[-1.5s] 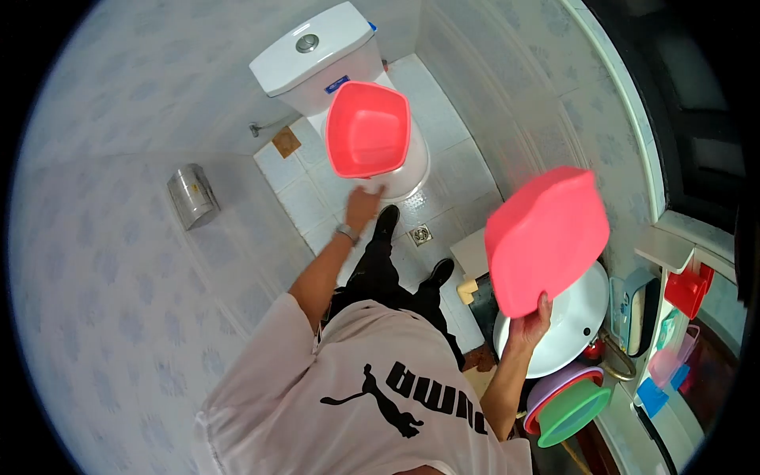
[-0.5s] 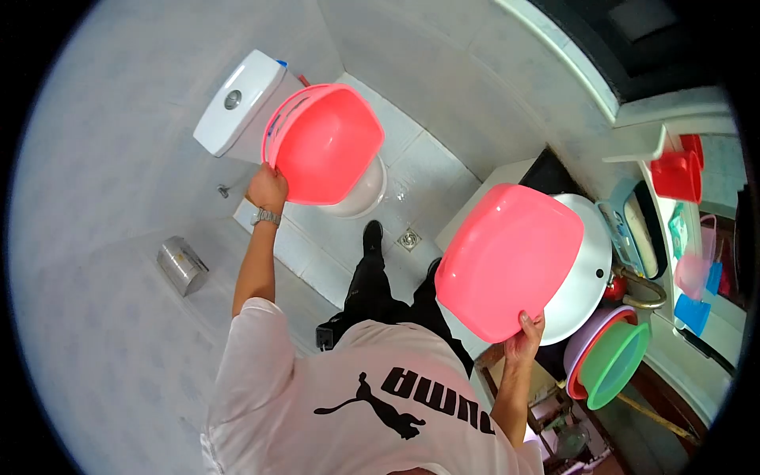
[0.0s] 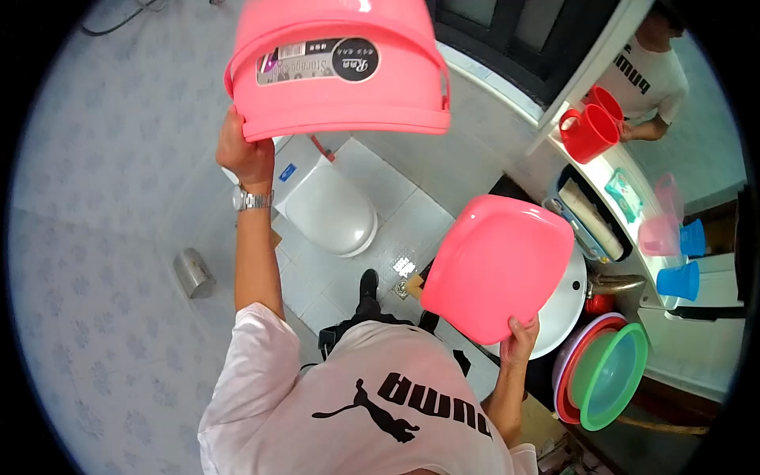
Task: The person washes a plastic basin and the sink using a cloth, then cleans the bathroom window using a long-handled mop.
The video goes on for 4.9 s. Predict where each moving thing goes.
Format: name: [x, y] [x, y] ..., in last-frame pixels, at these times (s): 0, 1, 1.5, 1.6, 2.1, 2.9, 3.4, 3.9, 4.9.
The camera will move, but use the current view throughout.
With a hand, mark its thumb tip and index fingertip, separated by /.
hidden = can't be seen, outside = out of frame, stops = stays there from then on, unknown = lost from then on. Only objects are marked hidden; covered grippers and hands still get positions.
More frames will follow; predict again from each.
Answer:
pink plastic bucket: [338, 65] [401, 35] [380, 118] [375, 142] [331, 179] [331, 191] [315, 203] [324, 251] [320, 246]
pink plastic lid: [499, 268] [521, 263] [494, 251] [476, 239] [395, 191] [426, 200] [358, 197] [325, 193] [327, 201]
left hand: [260, 111]/[242, 102] [312, 44]/[285, 39] [305, 134]/[300, 133] [309, 158]/[307, 161] [318, 213]/[321, 219] [307, 224]/[311, 230] [306, 225]/[308, 235] [311, 236]/[312, 241] [306, 221]/[311, 226]
right hand: [514, 317]/[523, 296] [526, 320]/[538, 298] [508, 307]/[520, 283] [495, 293]/[508, 268] [417, 226]/[421, 211] [441, 237]/[446, 226] [380, 218]/[383, 209] [345, 203]/[346, 197] [346, 209]/[347, 205]

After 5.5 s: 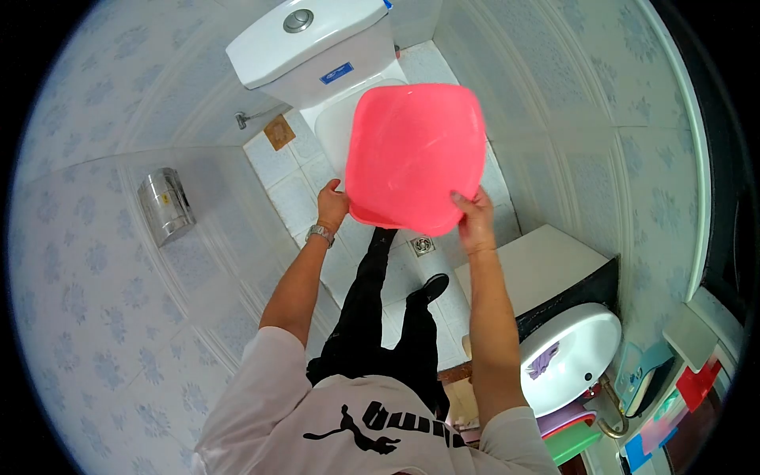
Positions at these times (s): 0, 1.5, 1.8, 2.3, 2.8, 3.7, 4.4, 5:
pink plastic bucket: [370, 221] [370, 221] [370, 221] [370, 221] [370, 221] [404, 185] stops
pink plastic lid: [417, 158] [390, 159] [396, 158] [410, 151] [415, 157] [406, 182] stops
left hand: [347, 180]/[351, 182] [343, 161]/[335, 169] [347, 154]/[326, 157] [365, 128]/[344, 137] [373, 138]/[348, 146] [352, 171]/[357, 196] [363, 163]/[350, 170] [361, 166]/[353, 171]
right hand: [454, 193]/[455, 177] [455, 133]/[494, 130] [429, 179]/[444, 173] [448, 166]/[458, 166] [448, 172]/[472, 161] [450, 179]/[459, 167] [443, 178]/[454, 172] [435, 204]/[447, 201]

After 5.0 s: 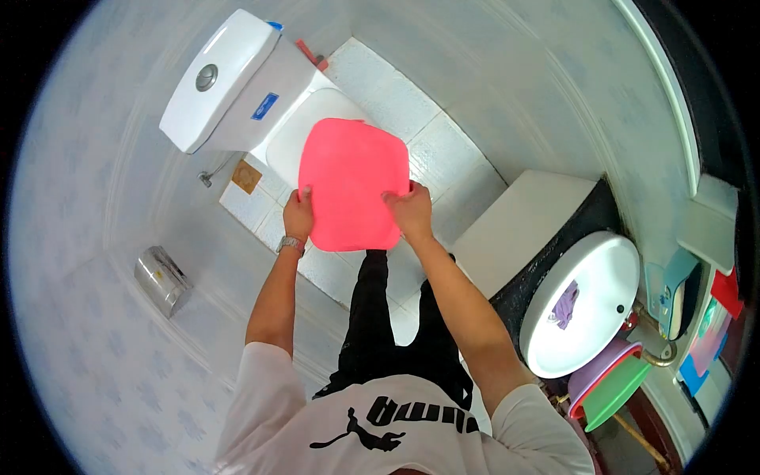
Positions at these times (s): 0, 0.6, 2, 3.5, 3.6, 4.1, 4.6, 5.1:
pink plastic bucket: [353, 184] [383, 157] [526, 322] [495, 299] [480, 294] [509, 272] [577, 300] [589, 309]
pink plastic lid: [353, 185] [342, 256] [540, 393] [568, 379] [558, 372] [569, 373] [534, 431] [527, 434]
left hand: [307, 184]/[306, 191] [274, 236]/[300, 211] [451, 420]/[418, 375] [496, 456]/[476, 452] [487, 440]/[469, 439] [474, 432]/[459, 445] outside/[498, 443] [606, 448]/[561, 406]
right hand: [386, 193]/[400, 185] [400, 326]/[452, 282] [555, 410]/[562, 386] [569, 374]/[564, 339] [565, 370]/[560, 338] [566, 378]/[568, 348] [539, 418]/[545, 401] [537, 416]/[561, 399]

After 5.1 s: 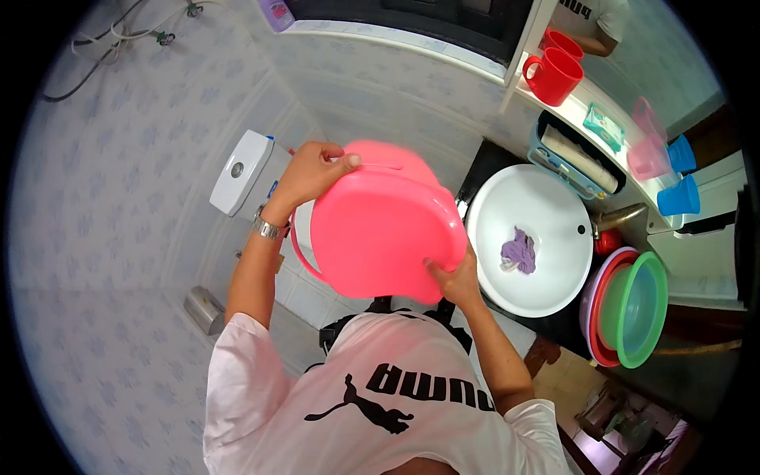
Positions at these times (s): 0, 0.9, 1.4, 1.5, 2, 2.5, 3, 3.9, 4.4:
pink plastic bucket: [386, 160] [372, 169] [358, 174] [358, 178] [370, 167] [393, 206] [404, 246] [525, 308] [464, 260]
pink plastic lid: [386, 235] [374, 234] [379, 233] [389, 225] [389, 206] [360, 202] [361, 212] [498, 280] [410, 235]
left hand: [363, 161]/[341, 169] [357, 179]/[321, 182] [338, 187]/[321, 189] [336, 219]/[325, 219] [342, 220]/[327, 215] [353, 194]/[348, 209] [324, 227]/[327, 221] [440, 317]/[449, 290] [338, 267]/[355, 238]
right hand: [430, 259]/[439, 235] [414, 257]/[425, 231] [417, 249]/[423, 233] [424, 247]/[426, 235] [414, 228]/[416, 222] [429, 210]/[432, 214] [450, 274]/[435, 265] [532, 314]/[545, 299] [511, 281]/[523, 254]

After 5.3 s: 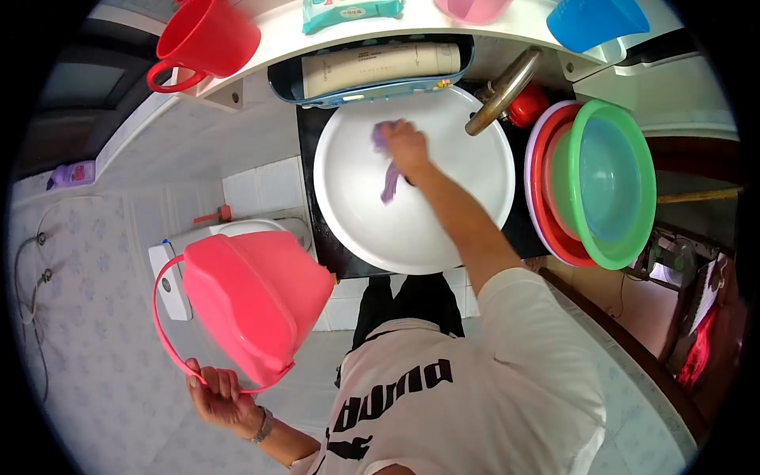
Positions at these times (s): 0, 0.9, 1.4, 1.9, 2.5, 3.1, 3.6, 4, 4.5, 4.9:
pink plastic bucket: [291, 285] [262, 281] [230, 279] [307, 329] [447, 264] [423, 210] [430, 194] [452, 205] stops
pink plastic lid: [232, 311] [215, 301] [187, 298] [236, 331] [383, 264] [357, 221] [369, 206] [377, 204] stops
purple cloth: [385, 145] [390, 116] [364, 219] [422, 230] [497, 187] [483, 193] [489, 189] [494, 201] [500, 186] [485, 184]
white mesh bag: hidden hidden hidden hidden hidden [488, 195] [489, 194] [493, 206] [491, 236] [495, 216]
left hand: [189, 378]/[193, 361] [185, 358]/[185, 340] [178, 364]/[173, 341] [235, 424]/[225, 395] [378, 347]/[369, 355] [332, 263]/[340, 282] [339, 258]/[335, 266] [375, 312]/[364, 298] [473, 204]/[470, 202] [485, 174]/[490, 174]
right hand: [394, 140]/[391, 130] [400, 127]/[389, 109] [356, 235]/[365, 214] [417, 253]/[425, 229] [496, 201]/[502, 189] [507, 189]/[494, 182] [514, 187]/[496, 177] [523, 210]/[505, 189] [521, 224]/[510, 201] [513, 189]/[498, 176]

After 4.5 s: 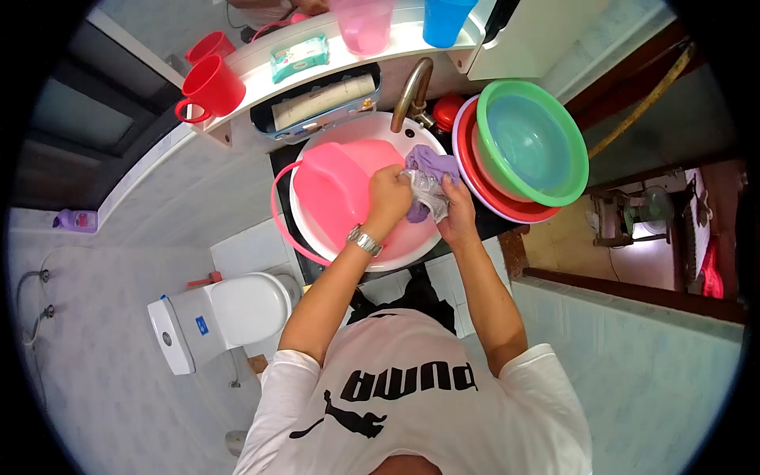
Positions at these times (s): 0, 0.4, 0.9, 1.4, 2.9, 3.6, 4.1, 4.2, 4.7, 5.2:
purple cloth: [432, 169] [435, 173] [435, 195] [434, 194] [444, 169] [436, 182] [441, 177] [446, 178] [433, 166] [432, 175]
white mesh bag: [425, 192] [416, 171] [371, 140] [280, 113] [289, 109] stops
left hand: [407, 176]/[406, 178] [395, 137]/[401, 138] [332, 119]/[338, 119] [293, 123]/[293, 123] [421, 169]/[431, 176] [413, 159]/[436, 165] [427, 168]/[444, 167] [426, 162]/[446, 168] [434, 188]/[422, 187] [434, 193]/[426, 190]
right hand: [445, 175]/[433, 165] [438, 161]/[425, 158] [430, 188]/[428, 181] [431, 191]/[428, 187] [461, 153]/[454, 147] [449, 202]/[444, 194] [448, 159]/[435, 151] [450, 162]/[434, 152] [439, 172]/[426, 149] [438, 181]/[430, 163]

